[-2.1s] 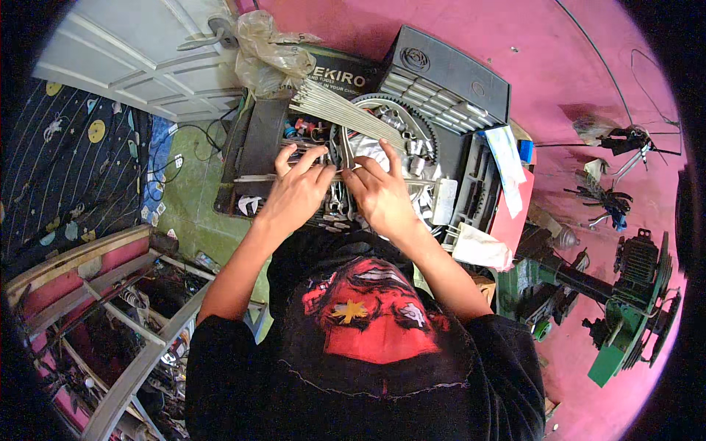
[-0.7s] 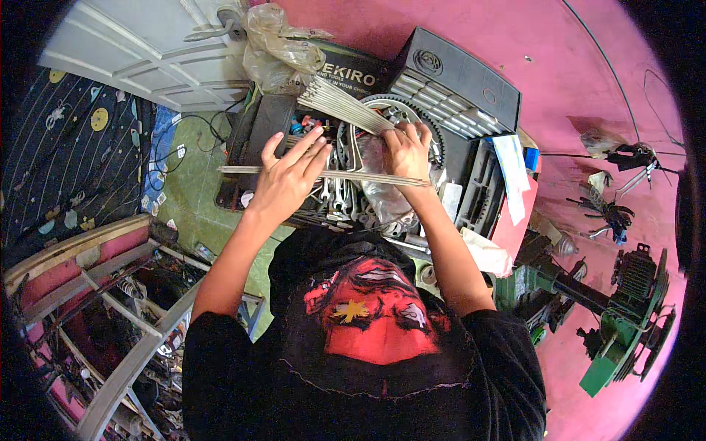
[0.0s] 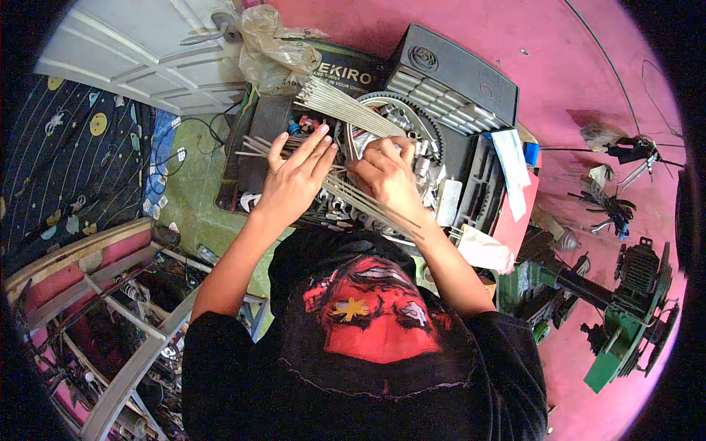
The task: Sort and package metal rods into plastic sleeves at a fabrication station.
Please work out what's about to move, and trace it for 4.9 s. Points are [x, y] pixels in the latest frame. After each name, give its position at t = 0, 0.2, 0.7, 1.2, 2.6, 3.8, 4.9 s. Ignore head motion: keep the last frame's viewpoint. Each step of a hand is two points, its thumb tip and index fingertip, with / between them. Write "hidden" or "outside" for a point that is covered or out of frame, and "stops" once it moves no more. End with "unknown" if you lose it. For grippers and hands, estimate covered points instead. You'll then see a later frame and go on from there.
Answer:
bundle of thin metal rods: [331, 184] [329, 189] [308, 188] [308, 189] [327, 183] [314, 186] [322, 184]
left hand: [320, 170]/[331, 147] [321, 171]/[328, 152] [298, 173]/[299, 161] [298, 175]/[301, 156] [319, 172]/[325, 150] [302, 174]/[310, 151] [316, 173]/[324, 149]
right hand: [356, 179]/[353, 168] [352, 185]/[347, 173] [383, 148]/[381, 135] [383, 145]/[381, 131] [353, 185]/[348, 179] [378, 136]/[374, 129] [340, 186]/[334, 177]

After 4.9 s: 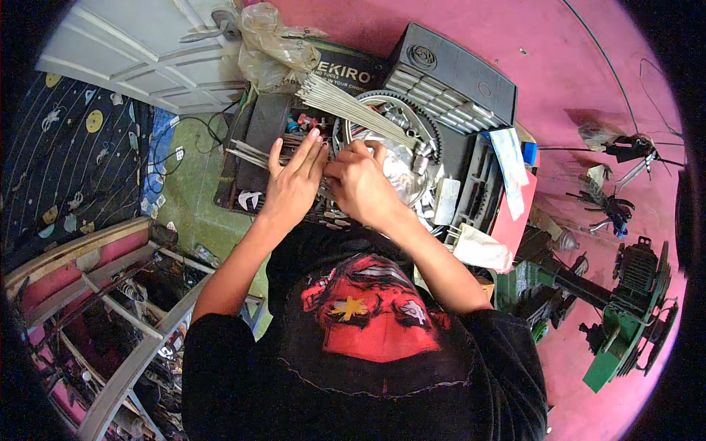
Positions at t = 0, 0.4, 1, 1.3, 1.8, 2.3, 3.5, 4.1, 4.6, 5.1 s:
bundle of thin metal rods: [320, 182] [312, 185] [310, 184] [311, 182] [319, 185] [318, 186] [307, 190] [331, 184] [364, 193] [395, 205]
left hand: [314, 171]/[322, 146] [298, 174]/[307, 153] [299, 171]/[308, 149] [296, 169]/[311, 144] [310, 171]/[326, 142] [303, 175]/[317, 152] [287, 178]/[310, 150] [322, 178]/[327, 164] [359, 184]/[358, 180] [360, 198]/[366, 188]
right hand: [339, 184]/[332, 175] [384, 137]/[379, 122] [379, 135]/[375, 126] [374, 122]/[367, 113] [355, 166]/[352, 160] [355, 154]/[352, 145] [355, 150]/[350, 140] [344, 200]/[350, 178] [383, 206]/[385, 195] [430, 221]/[428, 210]

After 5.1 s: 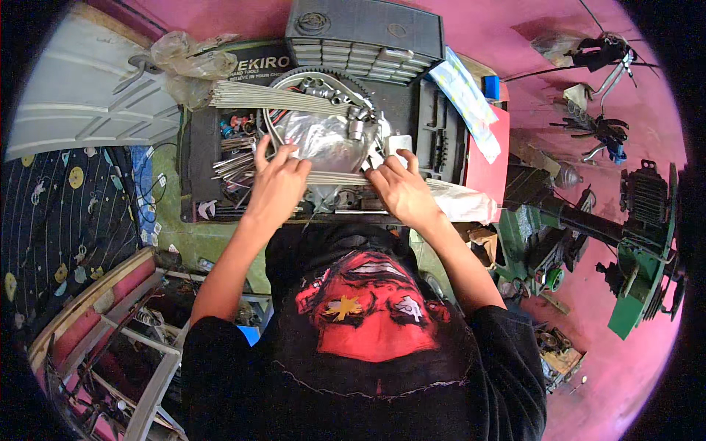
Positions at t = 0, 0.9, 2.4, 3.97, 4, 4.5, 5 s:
bundle of thin metal rods: [336, 179] [469, 209] [474, 207] [461, 203] [461, 203] [452, 202] [449, 202]
left hand: [301, 181]/[303, 170] [415, 208]/[417, 196] [471, 210]/[480, 199] [426, 216]/[430, 196] [423, 217]/[427, 196] [391, 212]/[389, 196] [386, 209]/[375, 199]
right hand: [379, 186]/[372, 175] [496, 221]/[495, 210] [488, 215]/[484, 204] [500, 214]/[505, 193] [500, 214]/[505, 193] [495, 216]/[496, 199] [495, 215]/[498, 202]

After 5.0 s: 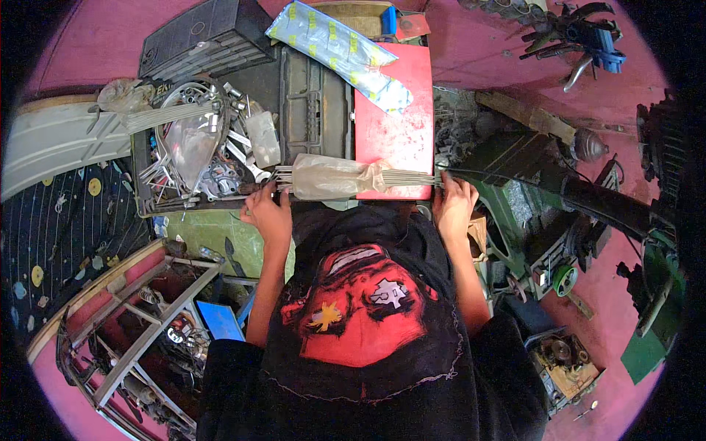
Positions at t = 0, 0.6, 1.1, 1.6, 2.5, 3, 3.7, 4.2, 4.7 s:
single thin metal rod: hidden hidden hidden hidden hidden hidden hidden [172, 119] [137, 154]
left hand: [285, 192]/[273, 182] [284, 187]/[268, 176] [283, 180]/[270, 170] [287, 178]/[277, 171] [262, 180]/[258, 172] [195, 176]/[188, 167] [166, 125]/[170, 115] [154, 140]/[154, 129] [143, 165]/[139, 156]
right hand: [441, 190]/[444, 173] [439, 193]/[442, 178] [435, 191]/[440, 177] [435, 191]/[440, 177] [436, 168]/[448, 156] [317, 142]/[321, 119] [210, 119]/[209, 111] [211, 120]/[210, 113] [169, 147]/[168, 144]

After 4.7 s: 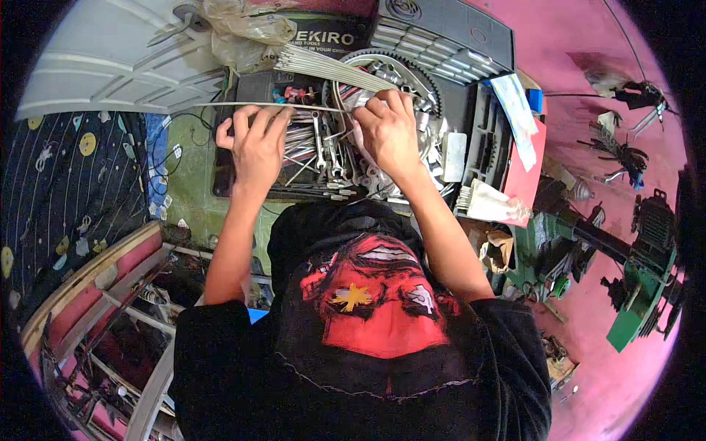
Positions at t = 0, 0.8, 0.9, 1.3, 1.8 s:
single thin metal rod: [281, 105] [300, 143] [300, 149] [304, 143] [306, 136]
left hand: [282, 125]/[287, 110] [278, 154]/[281, 140] [275, 156]/[277, 145] [285, 154]/[289, 141] [292, 142]/[297, 127]
right hand: [357, 120]/[361, 117] [380, 103]/[381, 94] [384, 88]/[384, 78] [383, 90]/[379, 79] [378, 98]/[378, 86]

